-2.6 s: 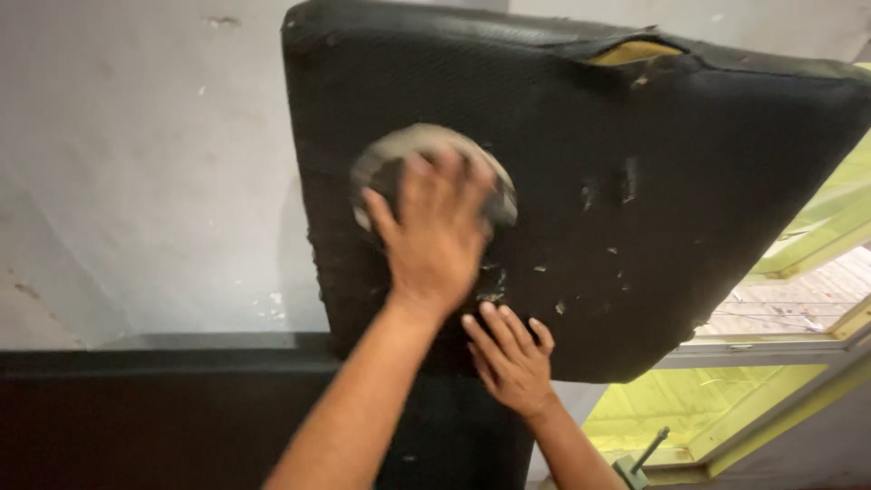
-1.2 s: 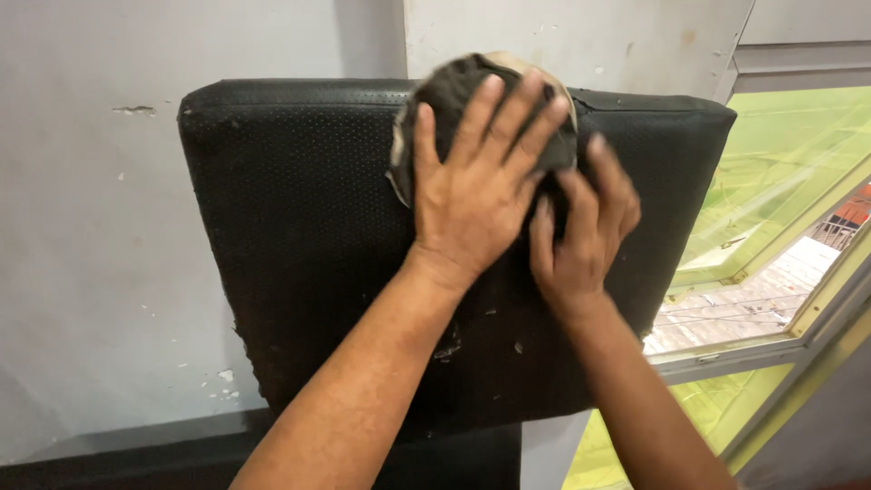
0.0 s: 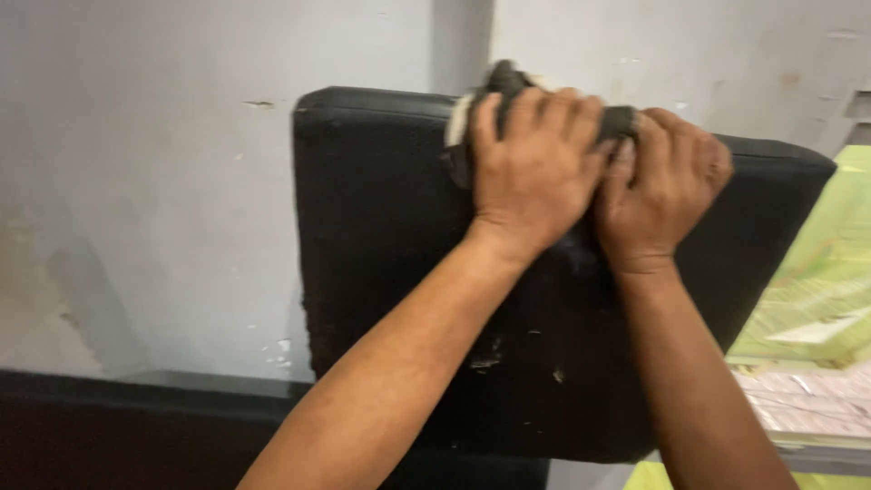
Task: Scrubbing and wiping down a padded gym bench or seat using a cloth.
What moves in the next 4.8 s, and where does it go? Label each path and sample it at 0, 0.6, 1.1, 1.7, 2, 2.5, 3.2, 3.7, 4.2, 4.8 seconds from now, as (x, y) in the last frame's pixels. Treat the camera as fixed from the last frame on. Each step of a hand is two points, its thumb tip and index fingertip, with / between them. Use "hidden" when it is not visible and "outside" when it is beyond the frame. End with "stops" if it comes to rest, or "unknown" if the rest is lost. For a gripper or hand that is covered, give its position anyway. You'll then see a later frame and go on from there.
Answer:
round gray and beige cloth: (524, 122) (523, 129) (569, 130) (599, 143) (590, 140) (746, 159) (705, 131) (769, 156) (674, 238) (642, 238)
left hand: (596, 141)/(580, 96) (606, 148)/(581, 93) (582, 179)/(637, 67) (562, 122)/(525, 43) (563, 117)/(534, 64) (579, 136)/(549, 97) (618, 193)/(621, 119) (612, 181)/(604, 111) (611, 154)/(600, 117) (601, 149)/(607, 116)
right hand: (630, 147)/(632, 126) (642, 153)/(638, 126) (591, 210)/(610, 128) (588, 175)/(608, 162) (551, 184)/(579, 127) (698, 167)/(746, 122) (666, 154)/(711, 108) (737, 161)/(760, 136) (624, 256)/(652, 218) (603, 258)/(615, 223)

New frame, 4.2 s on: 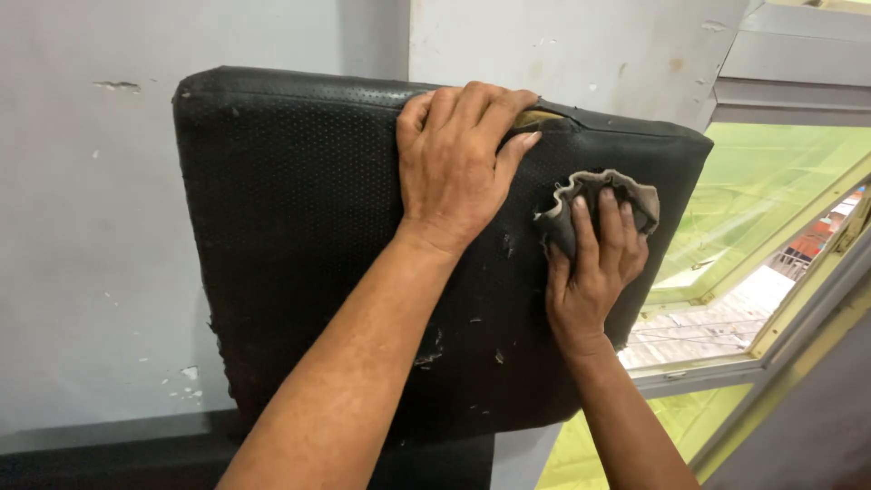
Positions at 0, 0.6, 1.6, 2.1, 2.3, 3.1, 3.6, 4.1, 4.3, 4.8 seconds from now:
round gray and beige cloth: (599, 218) (571, 220) (622, 134) (620, 166) (626, 255) (592, 306) (620, 211) (528, 122) (506, 124) (426, 132)
left hand: (542, 139)/(530, 99) (531, 133)/(536, 98) (522, 131)/(528, 131) (525, 137)/(545, 129) (518, 139)/(558, 121) (540, 151)/(563, 129) (556, 157)/(561, 111) (512, 167)/(500, 66) (447, 129)/(434, 52) (395, 172)/(374, 119)
right hand: (555, 239)/(578, 200) (536, 242)/(546, 207) (585, 148)/(597, 116) (573, 198)/(596, 153) (593, 274)/(621, 233) (550, 328)/(580, 290) (557, 235)/(607, 187) (504, 164)/(541, 100) (470, 174)/(491, 99) (395, 196)/(427, 112)

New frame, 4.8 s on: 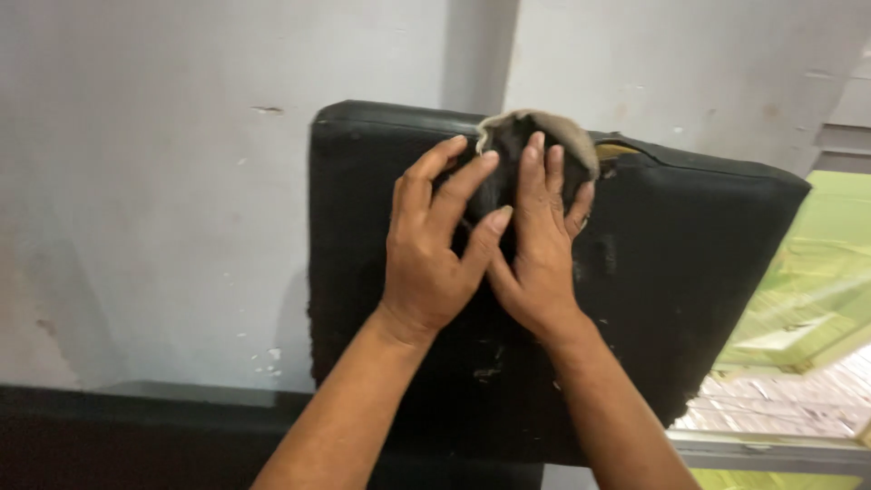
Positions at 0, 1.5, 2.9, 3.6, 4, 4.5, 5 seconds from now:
round gray and beige cloth: (531, 170) (407, 189) (424, 206) (441, 319) (448, 308) (423, 312) (464, 342)
left hand: (499, 208)/(487, 158) (478, 231)/(433, 163) (475, 253)/(470, 198) (482, 342)/(485, 297) (485, 326)/(483, 281) (470, 338)/(470, 292) (492, 369)/(503, 327)
right hand: (487, 227)/(532, 150) (508, 194)/(533, 144) (546, 198)/(550, 162) (545, 206)/(543, 165) (542, 207)/(541, 169) (543, 214)/(542, 176) (545, 228)/(543, 185)

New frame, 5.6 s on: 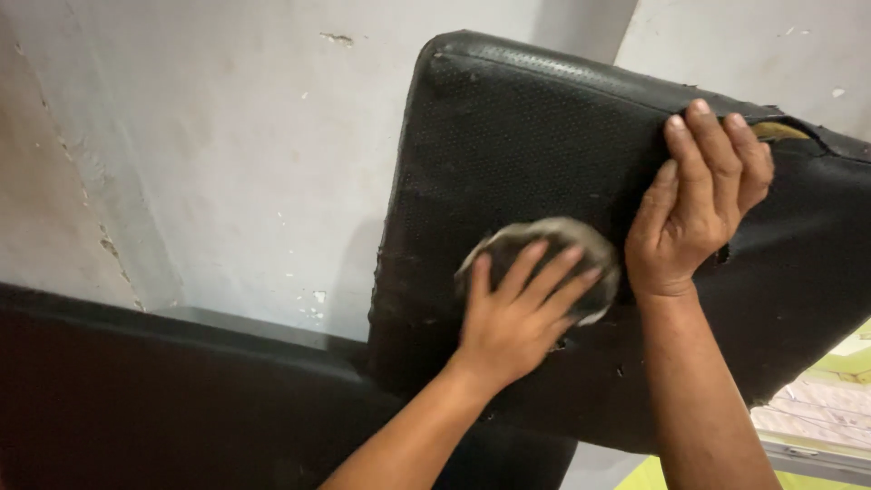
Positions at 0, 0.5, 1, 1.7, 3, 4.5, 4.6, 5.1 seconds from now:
round gray and beige cloth: (538, 275) (535, 219) (607, 180) (628, 170) (583, 175) (617, 99) (623, 98) (647, 97)
left hand: (571, 312)/(593, 267) (570, 262)/(578, 208) (625, 248)/(629, 178) (622, 172)/(590, 112) (648, 215)/(661, 146) (716, 116)/(724, 10) (690, 77)/outside (547, 38)/(492, 23)
right hand: (671, 159)/(673, 120) (669, 171)/(663, 129) (687, 162)/(686, 120) (629, 166)/(711, 103) (695, 179)/(722, 131) (664, 173)/(723, 111) (636, 149)/(688, 91) (577, 126)/(637, 62)

